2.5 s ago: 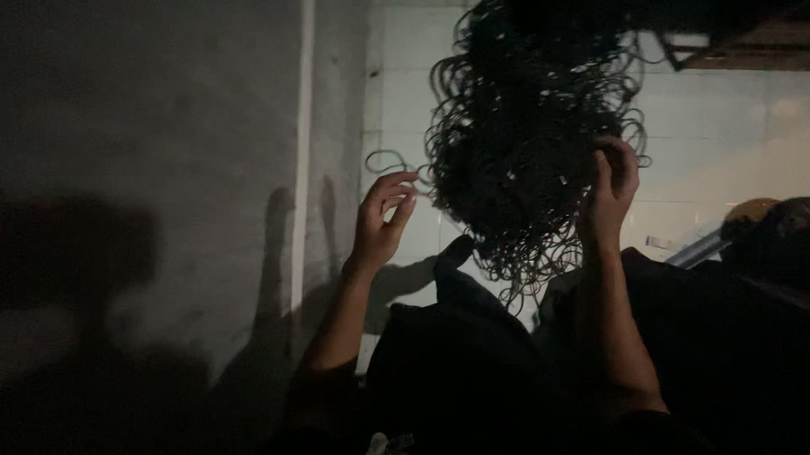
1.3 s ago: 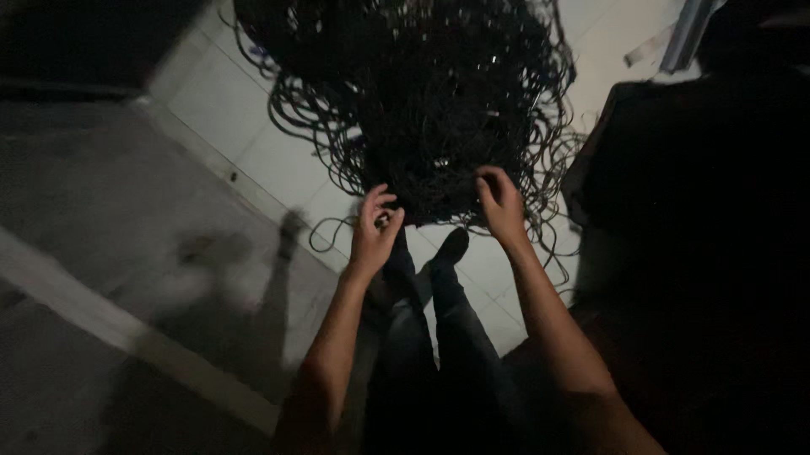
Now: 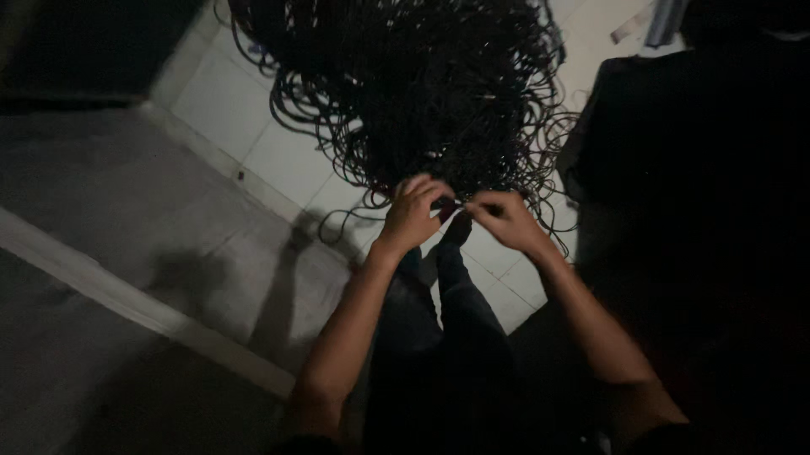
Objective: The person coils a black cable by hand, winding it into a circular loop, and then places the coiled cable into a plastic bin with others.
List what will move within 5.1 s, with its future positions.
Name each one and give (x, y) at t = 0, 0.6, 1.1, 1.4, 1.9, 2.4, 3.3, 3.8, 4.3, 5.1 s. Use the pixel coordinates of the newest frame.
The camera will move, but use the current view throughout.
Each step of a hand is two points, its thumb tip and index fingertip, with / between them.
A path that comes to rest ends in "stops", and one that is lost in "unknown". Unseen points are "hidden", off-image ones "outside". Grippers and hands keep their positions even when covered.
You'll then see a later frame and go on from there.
black cable: (456, 203) (435, 215) (401, 176) (387, 152) (406, 126) (412, 160) (428, 161) (438, 164) (451, 137) (435, 151)
left hand: (455, 205)/(451, 189) (418, 232)/(403, 254) (369, 196)/(368, 239) (357, 173)/(359, 216) (356, 126)/(358, 132) (428, 183)/(436, 183) (399, 162)/(402, 153) (408, 172)/(409, 159) (401, 154)/(400, 155) (420, 157)/(418, 157)
right hand: (470, 206)/(473, 213) (462, 209)/(462, 210) (429, 197)/(418, 182) (414, 181)/(410, 177) (451, 162)/(438, 176) (466, 149)/(444, 152) (489, 162)/(474, 164) (494, 162)/(479, 164) (507, 139)/(496, 146) (455, 158)/(451, 150)

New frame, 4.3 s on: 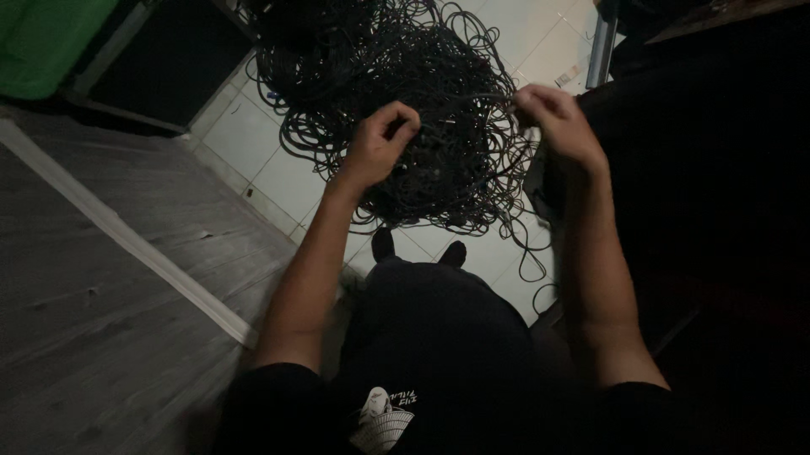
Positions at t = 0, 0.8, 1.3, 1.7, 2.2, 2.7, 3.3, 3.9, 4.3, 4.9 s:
black cable: (462, 104) (448, 118) (562, 86) (481, 103) (446, 91) (380, 98) (435, 120) (386, 61) (440, 136) (445, 129)
left hand: (418, 124)/(417, 126) (434, 124)/(433, 125) (410, 127)/(407, 121) (453, 134)/(444, 77) (398, 99)/(405, 142) (289, 6)/(304, 6) (423, 93)/(421, 159) (414, 59)/(419, 70) (437, 174)/(434, 189) (450, 135)/(441, 151)
right hand: (515, 98)/(507, 108) (468, 123)/(464, 117) (587, 50)/(574, 62) (501, 110)/(492, 110) (483, 126)/(485, 140) (457, 159)/(457, 161) (500, 103)/(497, 117) (470, 158)/(475, 157) (473, 128)/(479, 137) (481, 147)/(477, 139)

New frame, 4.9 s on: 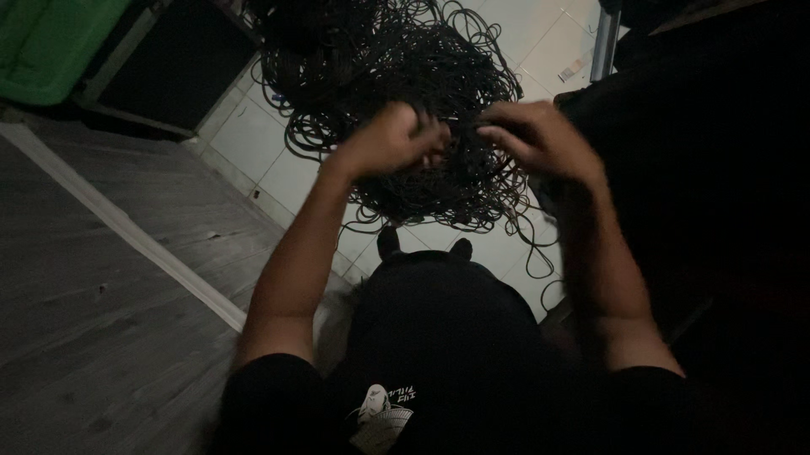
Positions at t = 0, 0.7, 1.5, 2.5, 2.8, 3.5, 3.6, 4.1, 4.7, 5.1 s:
black cable: (443, 126) (390, 57) (417, 136) (416, 91) (418, 83) (428, 83) (428, 75) (424, 79) (404, 62) (406, 51)
left hand: (448, 132)/(439, 149) (426, 67)/(414, 80) (422, 143)/(408, 161) (428, 98)/(416, 129) (434, 95)/(436, 125) (443, 101)/(445, 91) (438, 92)/(442, 87) (448, 104)/(440, 97) (422, 72)/(409, 69) (415, 54)/(405, 76)
right hand: (481, 144)/(476, 135) (466, 151)/(459, 148) (494, 110)/(490, 92) (514, 44)/(506, 51) (485, 68)/(486, 64) (471, 99)/(459, 71) (478, 97)/(466, 63) (470, 97)/(463, 64) (492, 81)/(481, 82) (475, 84)/(470, 75)

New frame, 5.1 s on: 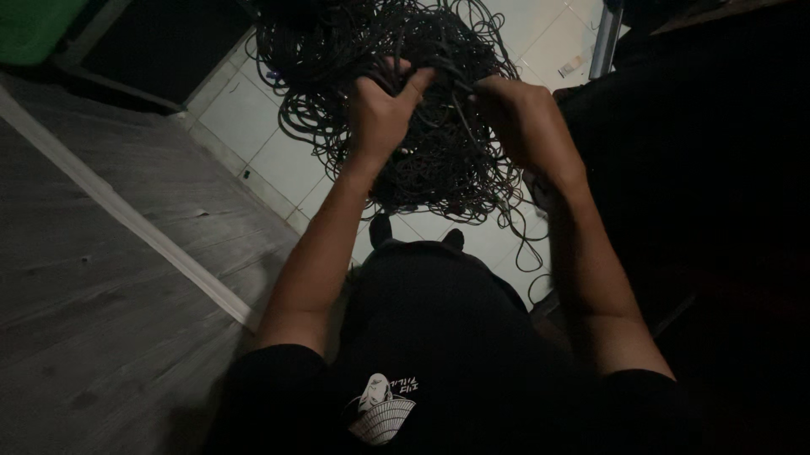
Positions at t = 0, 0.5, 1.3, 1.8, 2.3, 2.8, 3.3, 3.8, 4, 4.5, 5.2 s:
black cable: (418, 68) (418, 64) (392, 61) (390, 55) (446, 95) (445, 80) (446, 91) (445, 96) (442, 99) (446, 70) (449, 76)
left hand: (426, 73)/(412, 92) (423, 66)/(409, 73) (404, 55)/(398, 66) (394, 51)/(396, 68) (451, 110)/(455, 93) (440, 93)/(435, 66) (436, 91)/(446, 78) (432, 88)/(442, 75) (428, 92)/(443, 80) (438, 71)/(433, 55) (441, 75)/(444, 71)
right hand: (480, 110)/(475, 100) (461, 103)/(467, 81) (464, 107)/(464, 82) (508, 57)/(504, 49) (461, 124)/(430, 58) (460, 93)/(456, 73) (460, 93)/(447, 96) (458, 88)/(463, 73) (458, 95)/(470, 87) (466, 86)/(469, 64) (455, 92)/(465, 61)

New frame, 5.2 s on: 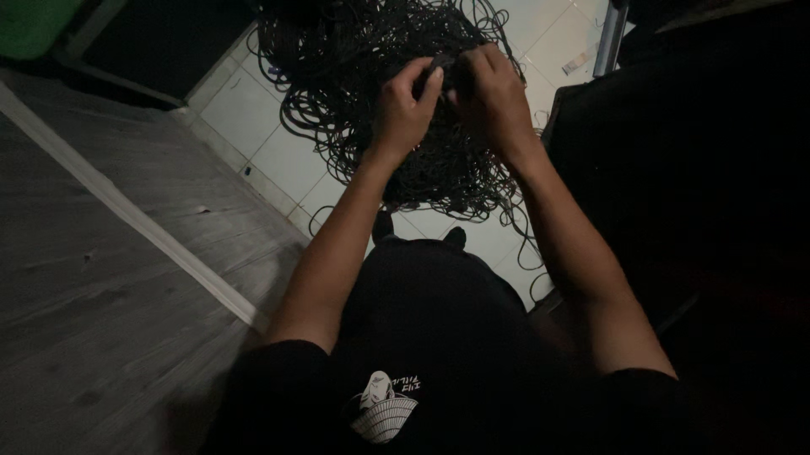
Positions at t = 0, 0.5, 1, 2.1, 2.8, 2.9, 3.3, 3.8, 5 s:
black cable: (447, 73) (445, 62) (437, 63) (546, 62) (467, 83) (457, 70) (260, 16) (435, 138) (301, 14)
left hand: (439, 73)/(442, 68) (433, 61)/(436, 56) (423, 54)/(424, 44) (418, 53)/(431, 39) (468, 108)/(467, 116) (450, 114)/(460, 104) outside (444, 115)/(440, 144) (319, 8)/(341, 32)
right hand: (454, 89)/(463, 58) (448, 76)/(461, 58) (449, 83)/(458, 55) (543, 48)/(526, 48) (479, 91)/(477, 66) (481, 92)/(467, 78) (436, 169)/(437, 166) (530, 102)/(521, 88) (473, 169)/(478, 175)

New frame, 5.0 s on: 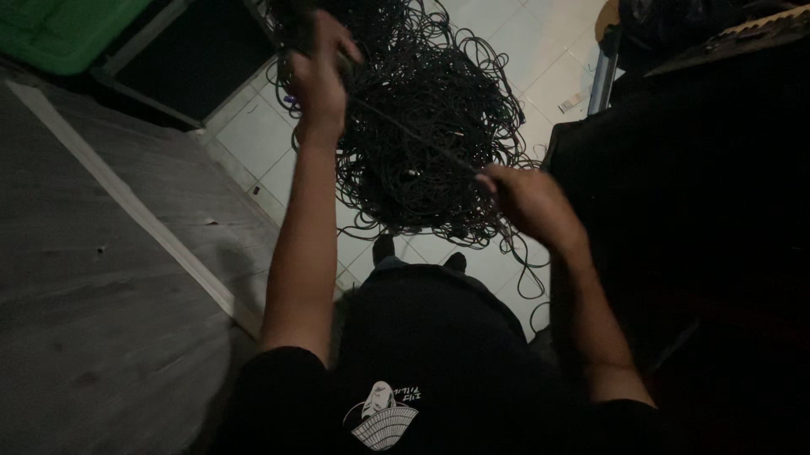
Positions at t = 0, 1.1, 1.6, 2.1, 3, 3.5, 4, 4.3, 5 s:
black cable: (310, 38) (413, 99) (407, 97) (371, 72) (461, 140) (392, 92) (435, 113) (468, 155) (337, 22)
left hand: (327, 30)/(349, 52) (428, 102)/(421, 127) (357, 102)/(373, 112) (315, 43)/(334, 78) (471, 174)/(456, 161) (371, 69)/(393, 60) (458, 137)/(438, 127) (466, 183)/(470, 164) (392, 31)/(369, 24)
right hand: (482, 179)/(486, 185) (504, 148)/(500, 137) (474, 147)/(477, 139) (479, 132)/(457, 130) (485, 143)/(489, 129) (451, 155)/(455, 166) (510, 124)/(504, 120) (510, 122)/(514, 121) (472, 175)/(468, 168)

